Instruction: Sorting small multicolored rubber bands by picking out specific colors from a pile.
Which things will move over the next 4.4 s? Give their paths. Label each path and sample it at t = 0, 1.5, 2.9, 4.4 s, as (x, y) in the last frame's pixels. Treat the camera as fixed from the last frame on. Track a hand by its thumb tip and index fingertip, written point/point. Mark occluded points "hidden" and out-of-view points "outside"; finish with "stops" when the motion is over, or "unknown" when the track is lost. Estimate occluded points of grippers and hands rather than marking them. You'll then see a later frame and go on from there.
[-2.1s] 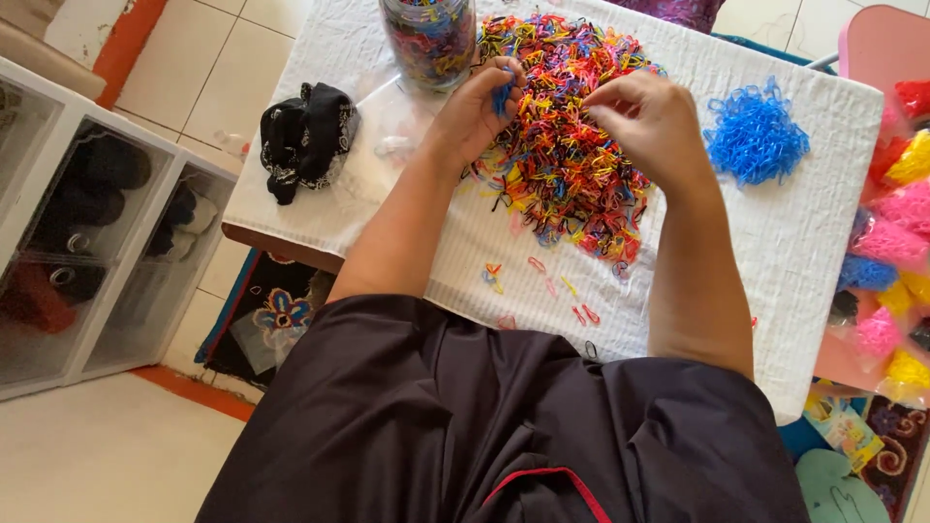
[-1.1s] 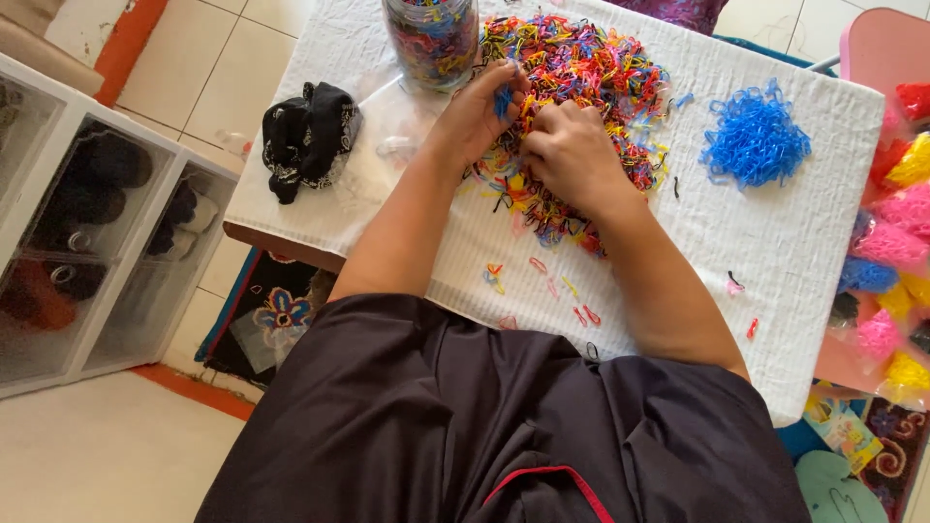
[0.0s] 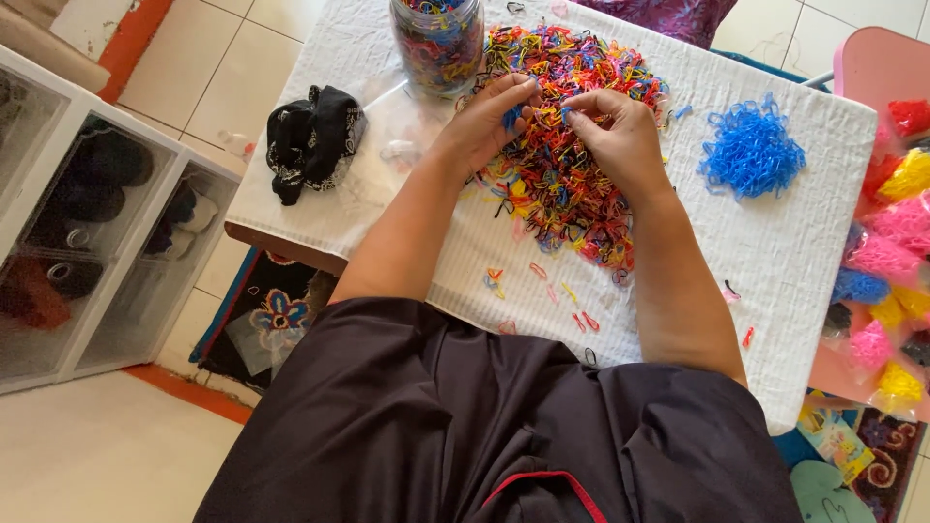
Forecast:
right hand: (567, 114)/(562, 108) (548, 122)/(551, 108) (556, 123)/(561, 129) (601, 108)/(600, 108)

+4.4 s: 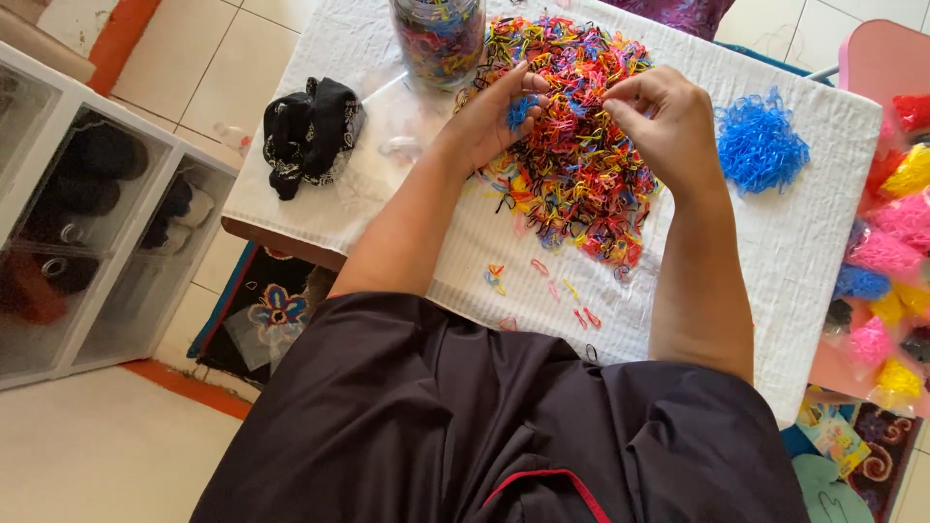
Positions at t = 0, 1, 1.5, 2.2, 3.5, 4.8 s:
blue rubber band: hidden (582, 103) (550, 109) hidden hidden hidden
left hand: (526, 67)/(543, 88) (526, 64)/(545, 86) (533, 69)/(557, 96) (538, 87)/(545, 97) (536, 75)/(546, 98) (556, 107)/(547, 106)
right hand: (606, 101)/(605, 102) (579, 112)/(583, 108) (555, 110)/(551, 92) (570, 149)/(572, 148) (591, 97)/(585, 90) (552, 119)/(566, 117)

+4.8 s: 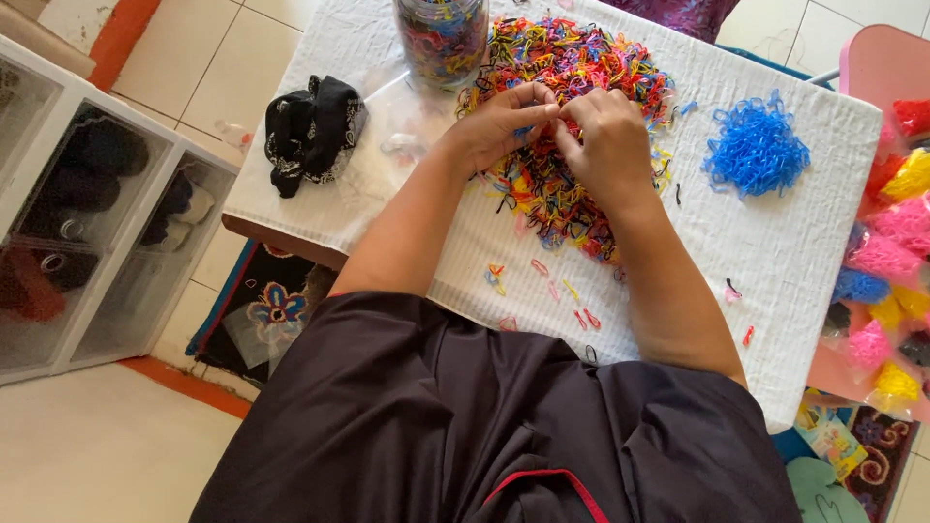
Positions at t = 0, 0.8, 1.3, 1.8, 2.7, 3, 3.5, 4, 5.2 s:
left hand: (558, 110)/(549, 109) (550, 104)/(553, 103) (551, 100)/(554, 103) (559, 116)/(555, 112) (554, 110)/(551, 110) (549, 105)/(547, 104) (544, 96)/(553, 102) (559, 108)/(551, 112) (559, 110)/(553, 107)
right hand: (553, 121)/(567, 120) (562, 155)/(563, 156) (574, 121)/(570, 116) (561, 113)/(551, 101) (582, 104)/(578, 86) (583, 157)/(580, 151) (583, 120)/(581, 117) (557, 112)/(556, 107) (562, 113)/(564, 114)

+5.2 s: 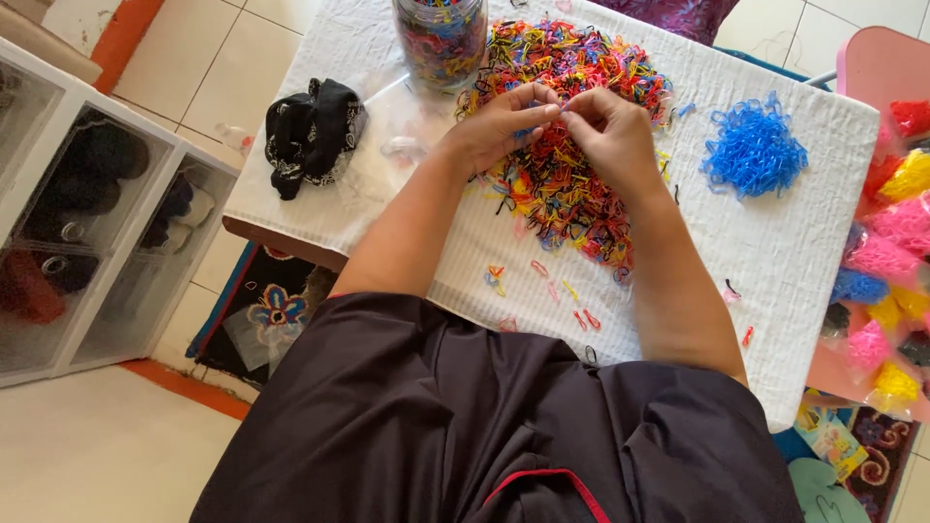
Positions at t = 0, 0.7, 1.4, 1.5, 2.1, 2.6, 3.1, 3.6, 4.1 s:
right hand: (561, 114)/(562, 115) (584, 112)/(578, 97) (587, 127)/(590, 122) (586, 124)/(587, 120) (564, 127)/(568, 125) (629, 117)/(624, 117) (615, 151)/(632, 155) (602, 123)/(592, 114) (618, 116)/(588, 87)

